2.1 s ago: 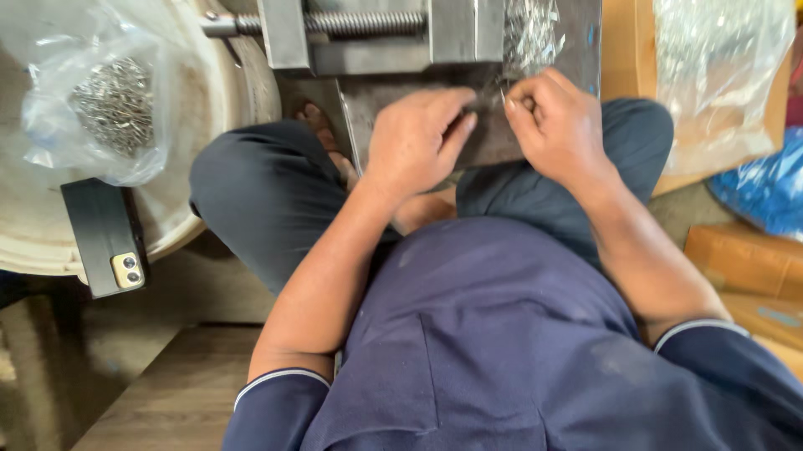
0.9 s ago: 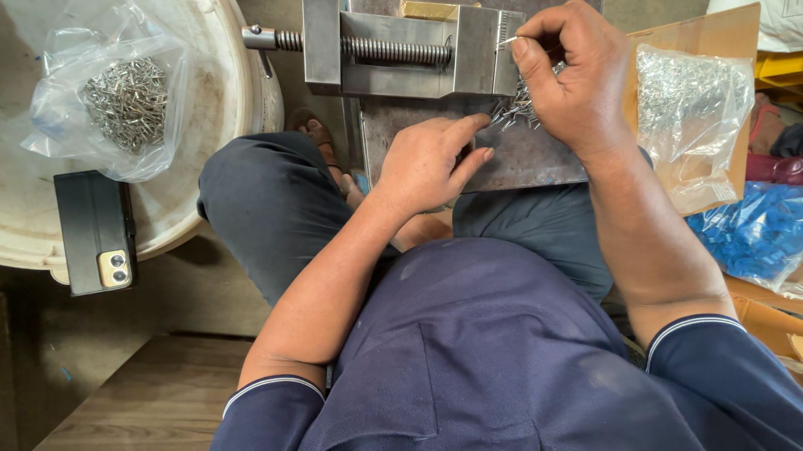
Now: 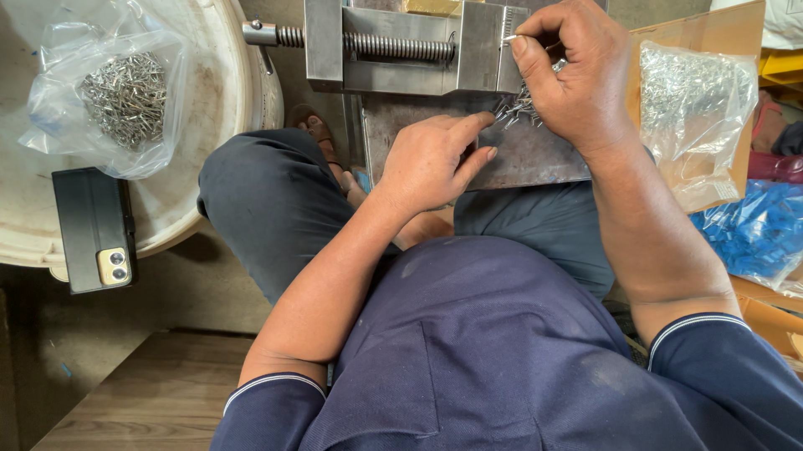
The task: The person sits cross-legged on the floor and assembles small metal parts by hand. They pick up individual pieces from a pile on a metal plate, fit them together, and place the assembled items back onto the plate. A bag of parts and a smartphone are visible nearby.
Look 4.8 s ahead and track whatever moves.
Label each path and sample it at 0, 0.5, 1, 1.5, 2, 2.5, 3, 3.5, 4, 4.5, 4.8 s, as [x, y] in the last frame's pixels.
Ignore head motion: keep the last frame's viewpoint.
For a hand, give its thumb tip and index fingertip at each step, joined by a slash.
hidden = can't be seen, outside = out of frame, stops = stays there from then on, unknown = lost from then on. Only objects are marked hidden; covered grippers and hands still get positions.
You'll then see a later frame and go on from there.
small bent metal pin: hidden hidden [504, 130] [493, 139] [497, 132] [507, 63] [499, 69] hidden hidden hidden hidden
left hand: [493, 152]/[490, 116] [490, 148]/[490, 115] [480, 138]/[476, 123] [491, 148]/[481, 138] [491, 148]/[484, 137] [490, 153]/[485, 130] [491, 153]/[484, 132] [485, 136]/[482, 126] [486, 138]/[484, 128] [506, 134]/[504, 125] [504, 141]/[503, 128]
right hand: [524, 40]/[531, 43] [541, 54]/[544, 49] [514, 138]/[518, 132] [508, 134]/[508, 137] [507, 129]/[516, 126] [521, 64]/[528, 65] [520, 74]/[521, 71] [515, 120]/[514, 113] [534, 145]/[536, 142] stops

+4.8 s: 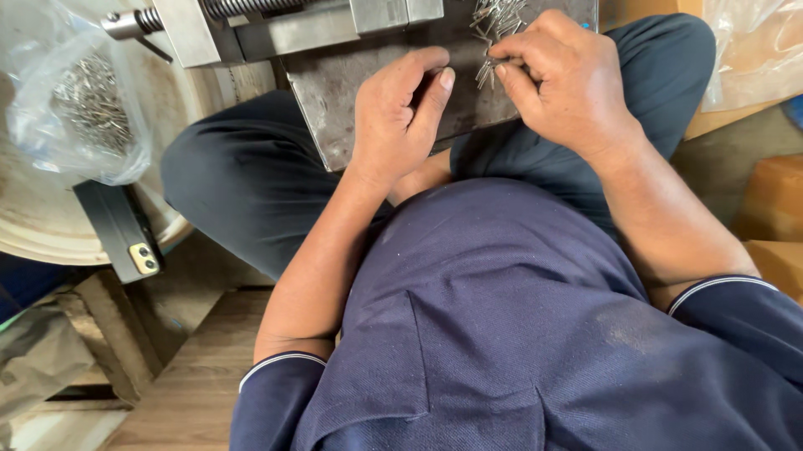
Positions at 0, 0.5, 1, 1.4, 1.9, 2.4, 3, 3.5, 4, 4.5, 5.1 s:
small bent metal pin: [487, 60] [480, 72] [460, 73] [444, 74] [440, 77] [445, 85] [430, 40] outside hidden hidden hidden
small bent metal pin: hidden hidden hidden hidden hidden hidden [418, 70] [416, 62] [420, 67] [421, 61] [425, 53]
left hand: [451, 76]/[445, 59] [441, 84]/[437, 64] [449, 107]/[453, 82] [439, 88]/[432, 91] [434, 91]/[423, 85] [431, 98]/[437, 97] [407, 76]/[417, 91] [403, 70]/[414, 87] [397, 62]/[417, 74] [401, 65]/[420, 77] [390, 53]/[409, 65]
right hand: [503, 71]/[503, 62] [493, 68]/[498, 69] [462, 59]/[478, 57] [463, 75]/[465, 58] [450, 76]/[461, 71] [457, 78]/[459, 74] [447, 27]/[450, 23] outside [433, 61]/[445, 58] [436, 56]/[442, 45] [446, 46]/[447, 37]

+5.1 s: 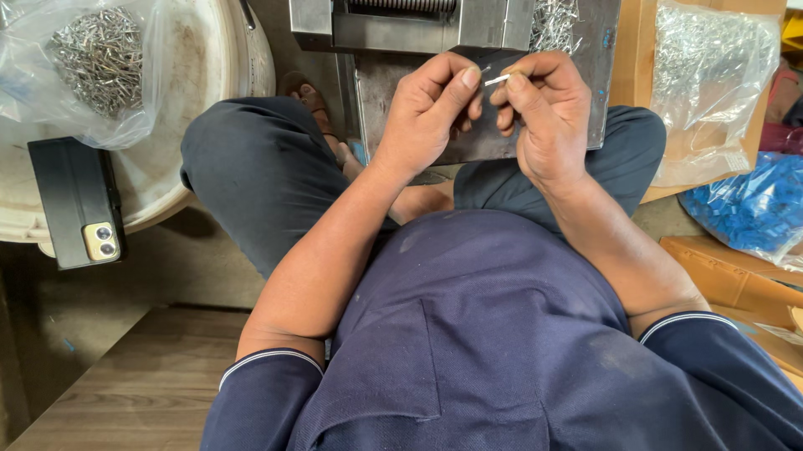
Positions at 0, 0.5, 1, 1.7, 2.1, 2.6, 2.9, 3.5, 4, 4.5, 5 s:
small bent metal pin: [497, 80] [499, 82] [499, 96] [500, 104] [497, 94] [496, 88] [496, 91] [532, 1] [521, 10] hidden hidden
small bent metal pin: hidden hidden hidden hidden hidden hidden hidden [483, 68] [485, 73] [486, 73] [495, 92]
left hand: [472, 72]/[481, 87] [494, 96]/[496, 107] [500, 108]/[491, 122] [499, 121]/[498, 125] [493, 102]/[493, 119] [493, 96]/[490, 112] [493, 99]/[494, 107] [480, 78]/[485, 96] [481, 81]/[486, 101] [482, 82]/[484, 105] [490, 97]/[481, 123]
right hand: [519, 78]/[519, 72] [517, 79]/[519, 75] [513, 89]/[518, 88] [505, 99]/[516, 102] [502, 96]/[519, 92] [505, 93]/[508, 90] [507, 96]/[503, 93] [548, 5]/[552, 15] outside/[537, 19] outside/[540, 10] [504, 90]/[514, 92]

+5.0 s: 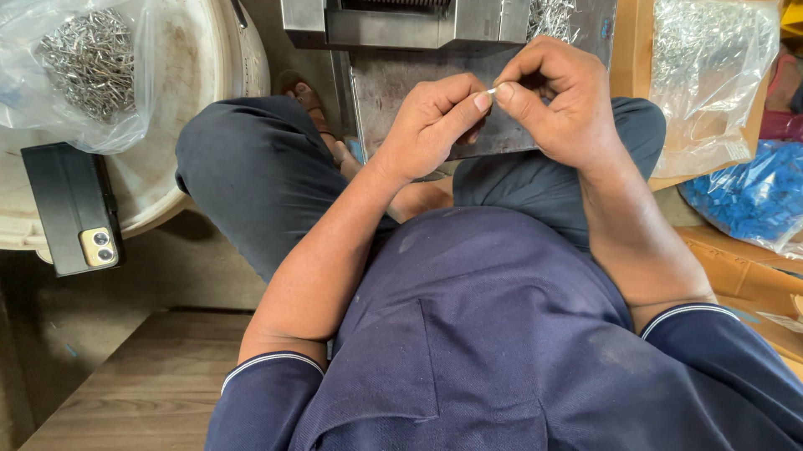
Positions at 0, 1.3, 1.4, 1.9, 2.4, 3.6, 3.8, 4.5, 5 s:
small bent metal pin: [491, 91] [517, 15] [513, 10] hidden hidden hidden hidden hidden hidden
left hand: [487, 97]/[477, 123] [486, 94]/[487, 116] [486, 98]/[489, 117] [480, 89]/[486, 111] [470, 81]/[480, 104] [485, 98]/[481, 99] [482, 101]/[475, 102] [489, 109]/[482, 107] [492, 110]/[484, 109]
right hand: [500, 90]/[511, 92] [547, 17]/[551, 19] [541, 10]/[542, 12] [542, 21]/[539, 7] [496, 90]/[500, 70] [558, 45]/[557, 43] [539, 102]/[539, 99] [542, 114]/[543, 109] [514, 117]/[519, 119]

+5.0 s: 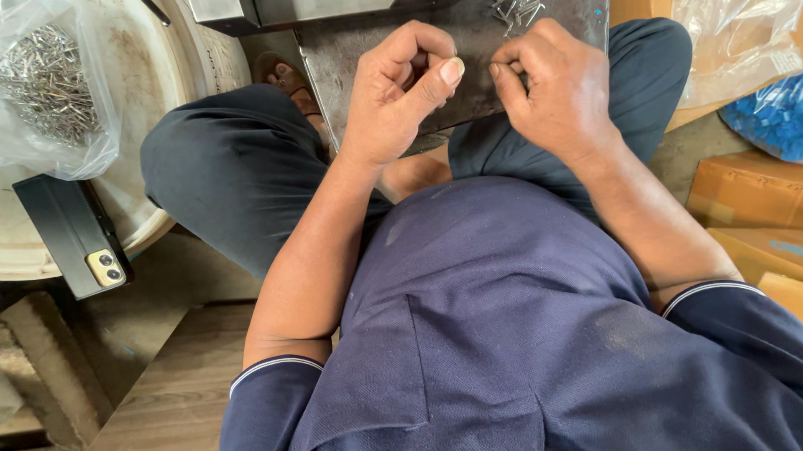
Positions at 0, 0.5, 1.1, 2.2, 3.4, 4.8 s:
small bent metal pin: [493, 64] [478, 67] outside hidden hidden hidden
small bent metal pin: hidden hidden hidden hidden [515, 70] outside
left hand: [458, 68]/[452, 67] [468, 68]/[468, 88] [459, 65]/[460, 64] [460, 73]/[456, 60] [458, 80]/[456, 60] [467, 30]/[477, 21]
right hand: [498, 68]/[504, 68] [502, 57]/[500, 60] outside [545, 65]/[547, 57] [520, 67]/[523, 69] outside

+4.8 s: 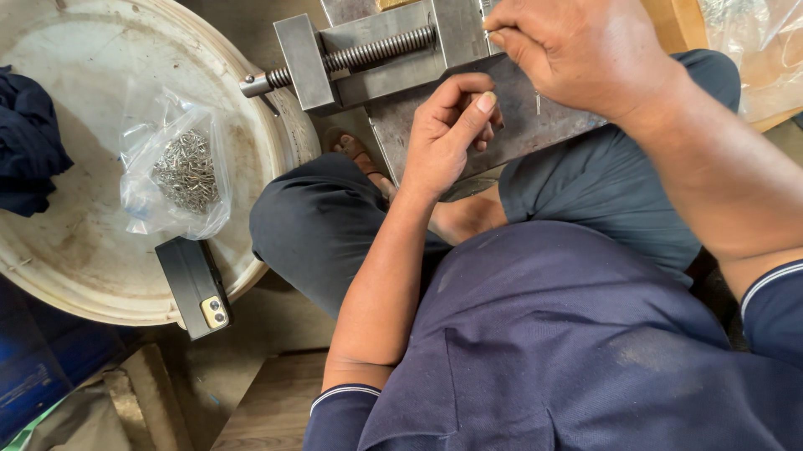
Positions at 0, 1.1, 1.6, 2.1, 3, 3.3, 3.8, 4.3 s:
small bent metal pin: [487, 35] [503, 110] [499, 89] [500, 36] hidden hidden hidden hidden
small bent metal pin: [538, 104] [538, 104] [538, 104] [538, 104] [538, 104] [538, 105] [510, 93] [510, 97]
left hand: [487, 98]/[496, 89] [486, 111]/[490, 100] [469, 98]/[485, 103] [490, 101]/[492, 100] [481, 102]/[484, 99] [487, 103]/[491, 102] [504, 104]/[517, 114] [507, 109]/[510, 116]
right hand: [507, 36]/[506, 28] [515, 110]/[511, 117] [510, 86]/[514, 79] [508, 36]/[519, 30] [539, 104]/[545, 91] [539, 95]/[547, 92] [516, 93]/[521, 90] [521, 94]/[517, 89]

